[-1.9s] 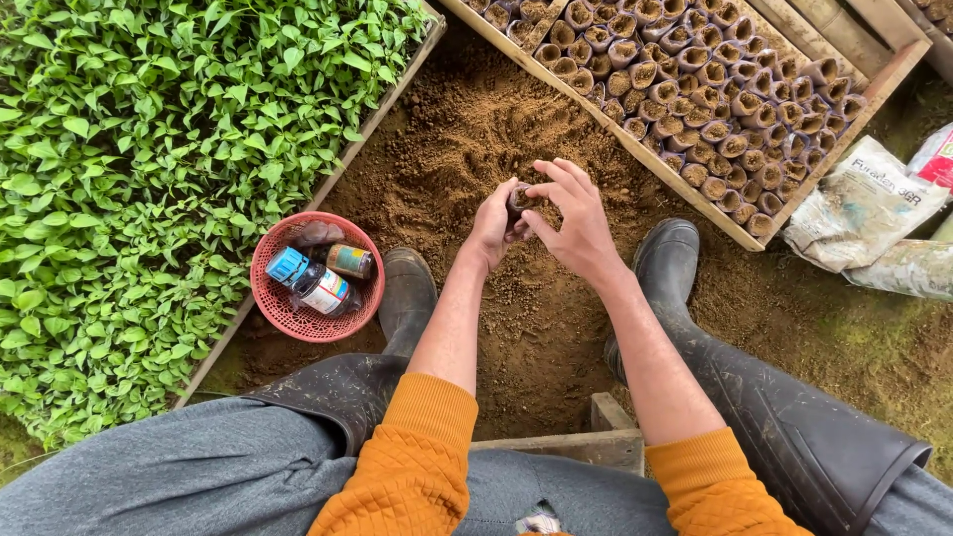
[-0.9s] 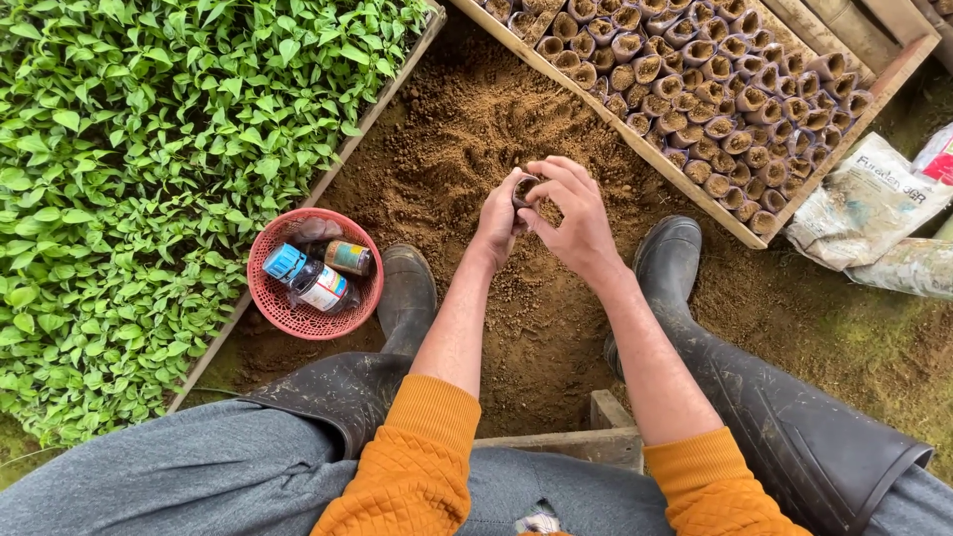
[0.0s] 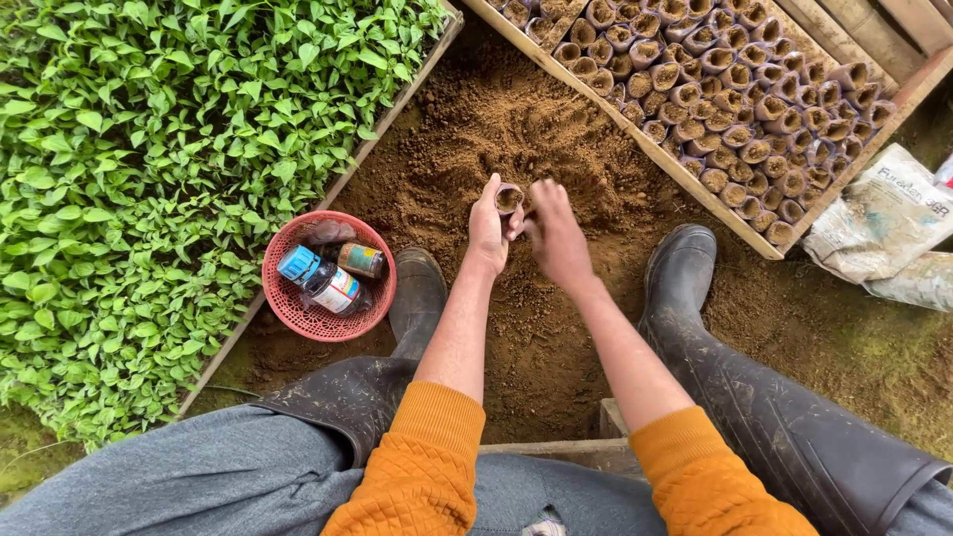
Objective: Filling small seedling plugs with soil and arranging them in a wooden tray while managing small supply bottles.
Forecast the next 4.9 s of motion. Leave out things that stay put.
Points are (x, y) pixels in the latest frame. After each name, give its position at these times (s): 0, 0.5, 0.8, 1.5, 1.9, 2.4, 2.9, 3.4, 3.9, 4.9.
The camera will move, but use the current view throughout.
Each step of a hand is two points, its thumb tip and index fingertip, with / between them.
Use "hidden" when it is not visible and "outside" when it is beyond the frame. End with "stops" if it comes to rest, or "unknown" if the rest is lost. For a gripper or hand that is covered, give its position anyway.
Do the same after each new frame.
soil-filled plastic seedling plug: (508, 199) (511, 202) (519, 203) (523, 200) (527, 198) (516, 199) (498, 198) (517, 202) (523, 206) (525, 209)
left hand: (496, 176)/(519, 194) (494, 181)/(524, 201) (509, 182)/(532, 198) (520, 174)/(531, 203) (526, 173)/(546, 194) (510, 174)/(533, 193) (489, 180)/(510, 201) (512, 174)/(530, 198) (529, 176)/(530, 210) (527, 184)/(531, 213)
right hand: (526, 221)/(531, 184) (527, 197)/(523, 183) (565, 191)/(558, 172) (516, 215)/(521, 208) (525, 210)/(530, 202) (549, 199)/(547, 171) (541, 208)/(534, 192) (537, 212)/(532, 188) (545, 219)/(524, 198) (557, 220)/(516, 200)

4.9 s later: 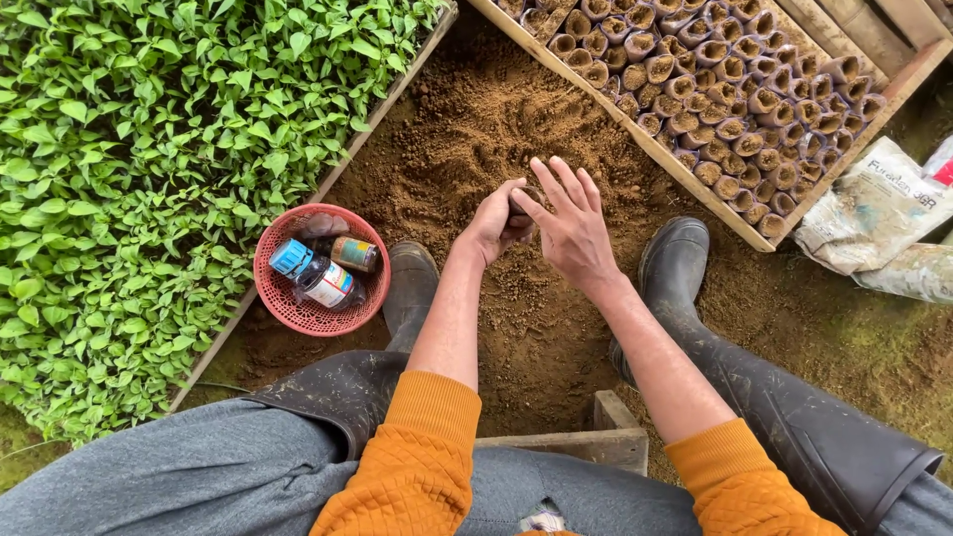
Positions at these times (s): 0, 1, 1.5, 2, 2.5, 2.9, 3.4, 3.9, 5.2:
soil-filled plastic seedling plug: (521, 203) (506, 198) (519, 202) (519, 203) (520, 200) (511, 212) (513, 209) (518, 210) (562, 213)
left hand: (523, 178)/(528, 207) (498, 176)/(513, 207) (518, 175)/(525, 208) (519, 177)/(519, 207) (516, 175)/(521, 203) (505, 190)/(526, 208) (512, 185)/(524, 211) (515, 187)/(536, 207) (507, 178)/(560, 209)
right hand: (554, 214)/(513, 193) (520, 198)/(510, 185) (541, 214)/(526, 189) (555, 217)/(519, 194) (549, 216)/(516, 198) (552, 229)/(518, 207) (546, 221)/(513, 195) (547, 221)/(516, 209) (552, 220)/(545, 205)

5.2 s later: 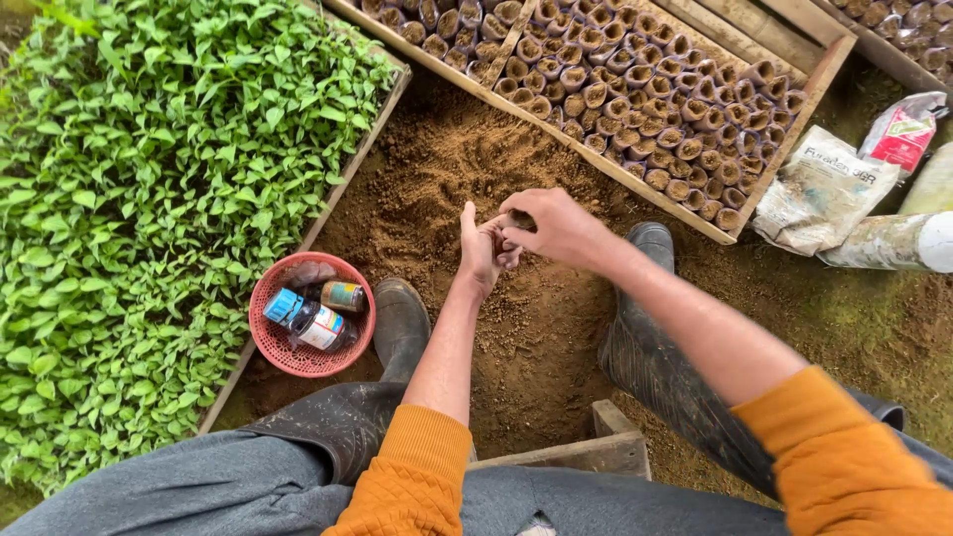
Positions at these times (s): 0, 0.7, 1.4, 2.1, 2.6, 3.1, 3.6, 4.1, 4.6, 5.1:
soil-filled plastic seedling plug: (517, 225) (810, 16) (745, 57) (755, 46) (749, 51) (747, 59) stops
left hand: (469, 203)/(521, 225) (542, 283)/(480, 228) (537, 283)/(481, 229) (539, 282)/(481, 228) (540, 281)/(482, 227) (531, 279)/(484, 225) (440, 207)/(468, 210) (428, 231)/(470, 228) (282, 271)/(283, 265) (254, 357)/(263, 355)
right hand: (508, 232)/(501, 220) (776, 30)/(785, 13) (742, 67)/(731, 53) (765, 41)/(746, 28) (755, 45)/(744, 37) (701, 60)/(726, 67) (467, 261)/(455, 233) (495, 292)/(464, 248) (400, 291)/(379, 282) (295, 344)/(298, 345)

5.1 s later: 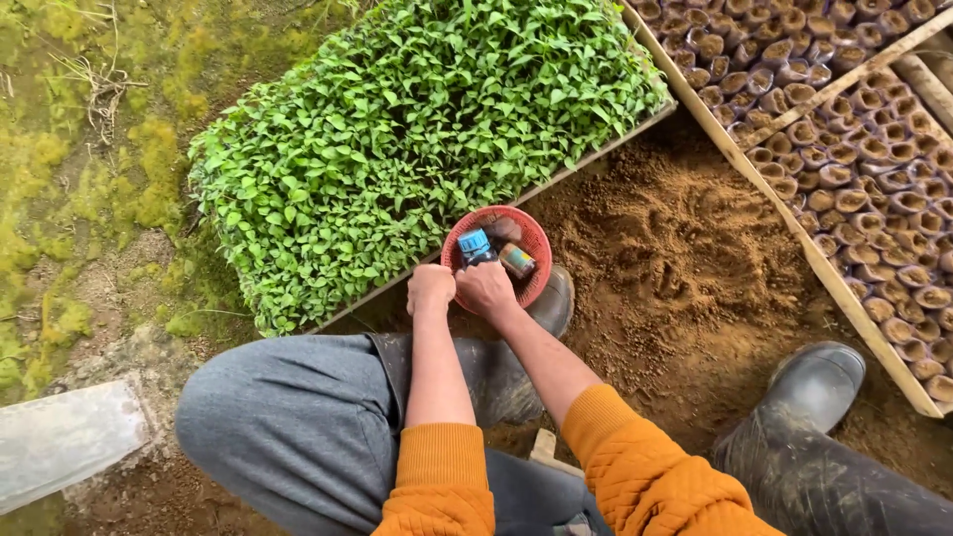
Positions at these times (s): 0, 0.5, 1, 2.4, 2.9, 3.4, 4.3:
small clear plastic seedling bag: hidden (491, 245) (660, 238) (767, 247) (760, 254) (763, 248) (753, 245)
left hand: (441, 271)/(442, 275) (480, 250)/(485, 241) (663, 234)/(664, 221) (762, 258)/(760, 251) (745, 249)/(751, 252) (751, 236)/(741, 206) (748, 248)/(740, 205)
right hand: (466, 281)/(466, 283) (506, 241)/(503, 240) (675, 233)/(667, 235) (768, 250)/(766, 256) (772, 249)/(770, 248) (766, 249)/(771, 254) (759, 249)/(754, 256)

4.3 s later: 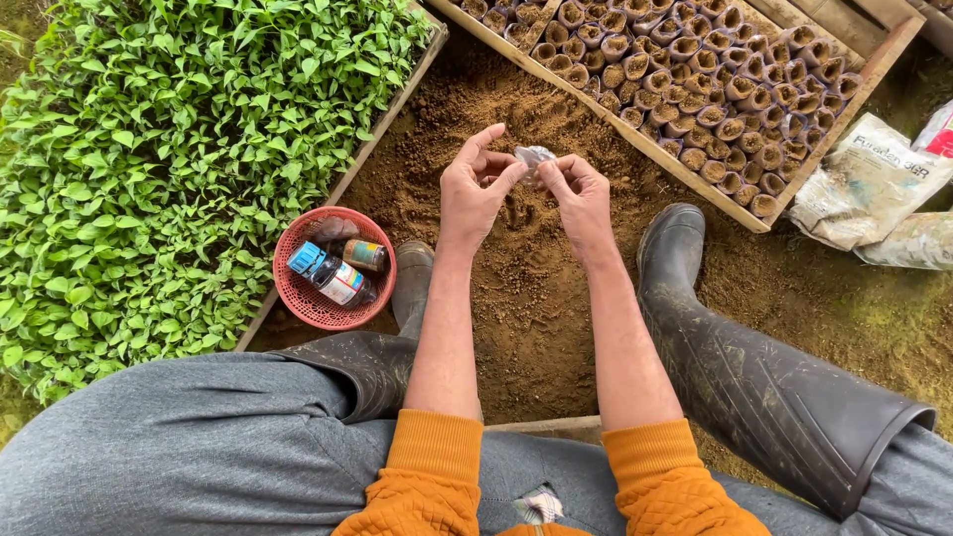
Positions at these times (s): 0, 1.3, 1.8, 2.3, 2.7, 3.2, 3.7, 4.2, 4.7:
small clear plastic seedling bag: (532, 161) (523, 168) (531, 162) (468, 155) (458, 160) (505, 173) (480, 196) (490, 198) (505, 195)
left hand: (526, 167)/(502, 124) (512, 161)/(496, 125) (516, 157)/(500, 130) (457, 147)/(413, 129) (471, 168)/(451, 123) (522, 212)/(526, 210) (498, 221)/(500, 222) (509, 233)/(500, 227) (524, 228)/(516, 228)
right hand: (539, 162)/(540, 170) (533, 170)/(533, 176) (526, 167)/(529, 155) (526, 178)/(545, 155) (499, 211)/(495, 190) (539, 188)/(523, 161) (509, 219)/(537, 208) (528, 207)/(514, 191) (541, 207)/(536, 170)

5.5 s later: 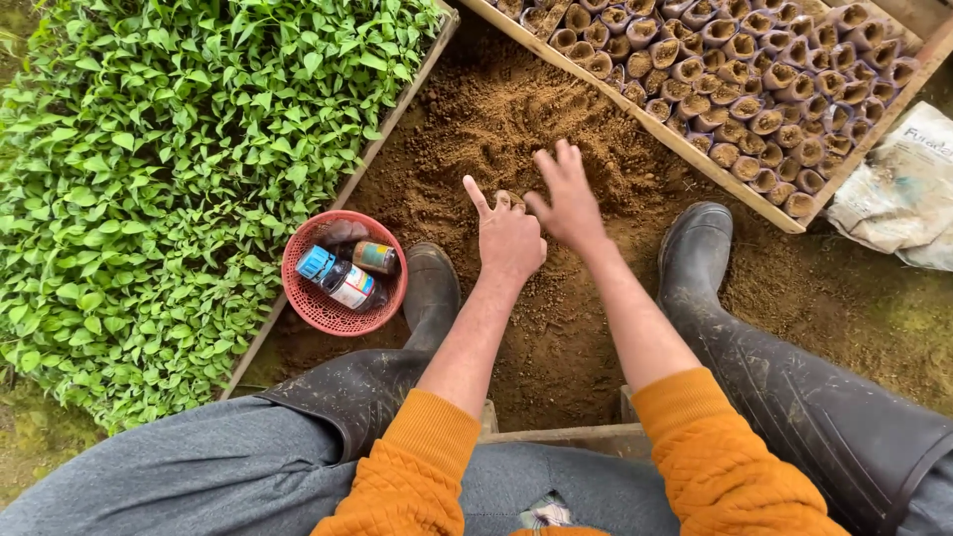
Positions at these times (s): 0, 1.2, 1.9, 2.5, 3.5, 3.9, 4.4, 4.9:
small clear plastic seedling bag: (509, 201) (508, 204) (500, 198) (515, 199) (510, 198) (478, 189) (526, 195) (486, 189)
left hand: (534, 242)/(521, 234) (525, 245)/(525, 238) (517, 227)/(523, 228) (527, 235)/(529, 229) (526, 229)/(525, 233) (496, 216)/(497, 219) (534, 228)/(533, 230) (501, 217)/(506, 216)
right hand: (531, 192)/(538, 154) (542, 200)/(535, 186) (532, 223)/(540, 187) (529, 202)/(527, 178) (554, 206)/(539, 168) (514, 217)/(503, 203) (555, 202)/(544, 164) (507, 214)/(535, 186)

